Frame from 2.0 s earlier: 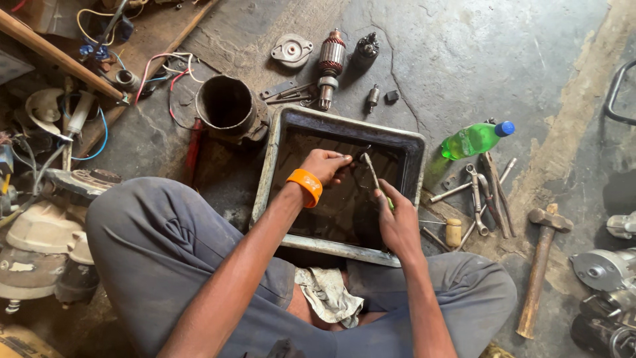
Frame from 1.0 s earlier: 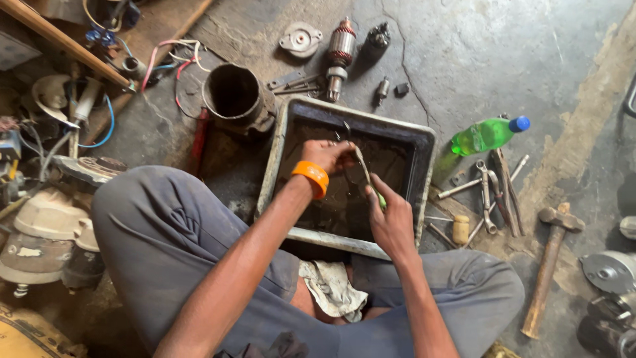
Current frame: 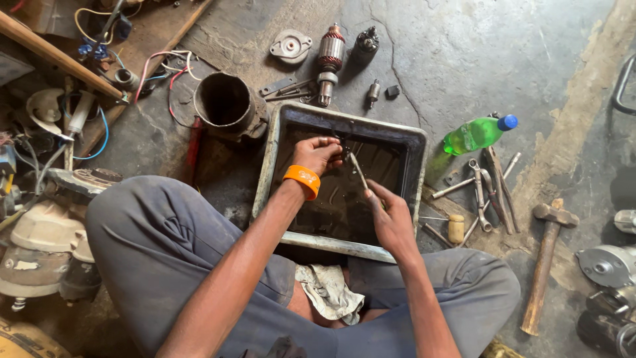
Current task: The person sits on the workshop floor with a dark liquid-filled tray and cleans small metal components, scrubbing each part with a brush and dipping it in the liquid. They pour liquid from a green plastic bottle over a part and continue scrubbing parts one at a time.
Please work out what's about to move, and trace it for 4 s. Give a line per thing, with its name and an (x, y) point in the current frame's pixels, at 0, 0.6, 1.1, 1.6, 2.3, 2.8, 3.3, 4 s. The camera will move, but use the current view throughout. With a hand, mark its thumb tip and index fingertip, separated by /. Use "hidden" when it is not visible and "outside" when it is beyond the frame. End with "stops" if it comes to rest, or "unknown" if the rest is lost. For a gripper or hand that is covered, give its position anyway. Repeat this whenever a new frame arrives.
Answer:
green-handled toothbrush: (366, 187) (368, 183) (371, 177) (368, 183) (383, 183) (372, 185) (380, 186) (383, 182)
small metal fork lever: (344, 149) (352, 151) (356, 155) (350, 144) (347, 155) (351, 156) (357, 158) (358, 163)
left hand: (339, 146)/(341, 143) (346, 151)/(348, 152) (346, 151)/(351, 154) (340, 143)/(344, 145) (354, 166)/(343, 151) (351, 165)/(343, 153) (351, 166)/(350, 155) (353, 165)/(352, 154)
right hand: (366, 192)/(366, 181) (368, 188)/(368, 175) (371, 185)/(368, 173) (371, 191)/(369, 178) (383, 189)/(387, 176) (373, 189)/(378, 177) (380, 190)/(383, 179) (383, 182)/(387, 170)

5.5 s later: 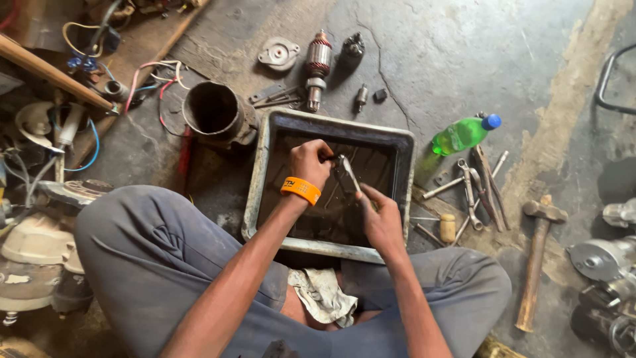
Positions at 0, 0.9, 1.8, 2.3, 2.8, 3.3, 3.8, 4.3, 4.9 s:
green-handled toothbrush: (359, 191) (373, 192) (361, 197) (350, 213) (357, 211) (357, 213) (338, 213) (333, 212) (333, 205)
small metal fork lever: (334, 159) (335, 154) (325, 144) (322, 176) (301, 195) (312, 206) (321, 191) (319, 188) (321, 183)
left hand: (330, 160)/(329, 153) (337, 150)/(335, 153) (326, 140)/(322, 141) (317, 169)/(318, 166) (288, 205)/(290, 193) (309, 222)/(300, 203) (313, 211)/(305, 177) (317, 202)/(301, 170) (315, 194)/(308, 190)
right hand: (357, 194)/(358, 185) (373, 197)/(375, 185) (362, 200)/(365, 187) (355, 219)/(355, 207) (359, 215)/(359, 205) (358, 218)/(360, 206) (340, 217)/(338, 203) (335, 216)/(334, 201) (334, 211)/(334, 197)

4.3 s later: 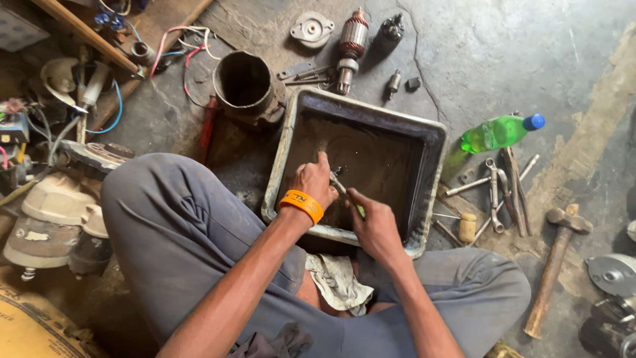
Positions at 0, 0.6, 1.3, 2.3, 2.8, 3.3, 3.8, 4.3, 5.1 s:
green-handled toothbrush: (350, 199) (350, 192) (372, 191) (377, 190) (374, 191) (384, 198) (380, 203) (376, 194) (370, 196)
small metal fork lever: (336, 173) (339, 169) (347, 170) (349, 167) (353, 167) (353, 170) stops
left hand: (332, 187)/(319, 153) (332, 179)/(325, 174) (339, 173)/(336, 172) (339, 172)/(337, 173) (339, 168)/(341, 168) (354, 179)/(342, 175) (350, 187)/(342, 170) (343, 170)/(346, 165) (344, 171)/(346, 166)
right hand: (352, 203)/(351, 188) (351, 198)/(351, 184) (370, 198)/(367, 189) (373, 191)/(376, 181) (372, 193)/(374, 183) (383, 202)/(387, 193) (380, 208)/(385, 198) (377, 201)/(375, 190) (369, 199)/(372, 186)

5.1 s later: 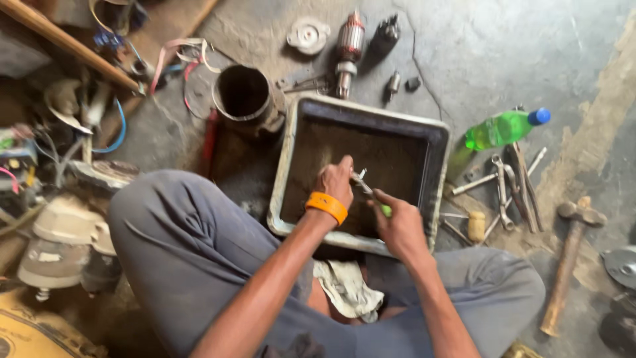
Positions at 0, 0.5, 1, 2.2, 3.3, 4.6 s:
green-handled toothbrush: (375, 198) (385, 191) (388, 199) (380, 193) (385, 185) (392, 191)
right hand: (374, 201)/(377, 188) (385, 195)/(386, 183) (386, 203)/(389, 192) (378, 197)/(382, 187) (386, 190)/(389, 176) (388, 191)/(392, 181)

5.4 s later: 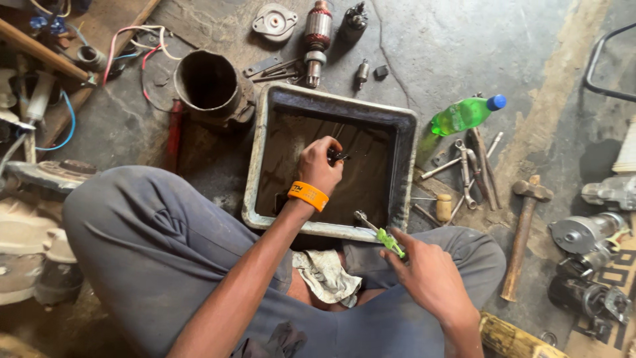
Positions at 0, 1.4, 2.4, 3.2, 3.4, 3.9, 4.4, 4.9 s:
green plastic bottle with blue cap: (464, 115) (466, 143) (404, 173) (407, 178) (414, 179) (438, 180) (435, 180) (422, 182)
left hand: (340, 160)/(337, 150) (347, 146)/(343, 144) (344, 158)/(349, 148) (346, 161)/(349, 150) (348, 162)/(353, 141) (346, 161)/(350, 139) (341, 163)/(345, 142) (342, 165)/(346, 144)
right hand: (385, 252)/(395, 230) (457, 159)/(474, 126) (412, 189)/(414, 156) (414, 195)/(417, 160) (414, 196)/(427, 164) (434, 191)/(447, 167) (431, 191)/(445, 166) (420, 198)/(433, 168)

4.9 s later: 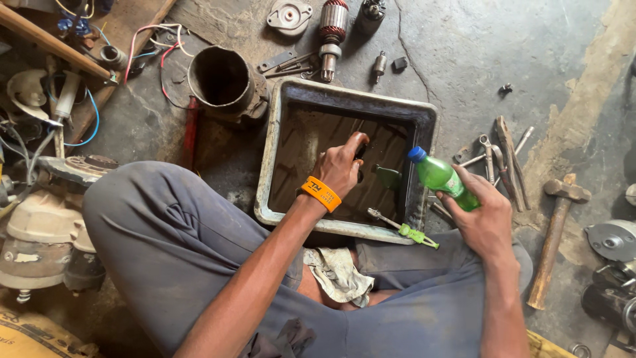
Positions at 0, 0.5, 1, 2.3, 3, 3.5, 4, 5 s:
small metal fork lever: (361, 153) (367, 158) (368, 161) (363, 168) stops
green plastic bottle with blue cap: (443, 179) (438, 178) (434, 181) (432, 184) (436, 194) (436, 192) (428, 202) (429, 200)
left hand: (359, 161)/(363, 140) (363, 162)/(366, 146) (363, 163)/(366, 153) (361, 162)/(370, 156) (360, 160)/(368, 154) (368, 162)/(362, 157) (369, 162)/(359, 160) (370, 159)/(354, 163)
right hand: (441, 196)/(456, 165) (449, 196)/(448, 160) (447, 199)/(443, 162) (444, 204)/(443, 169) (448, 213)/(446, 178) (445, 210)/(446, 176) (441, 220)/(438, 187) (439, 218)/(439, 186)

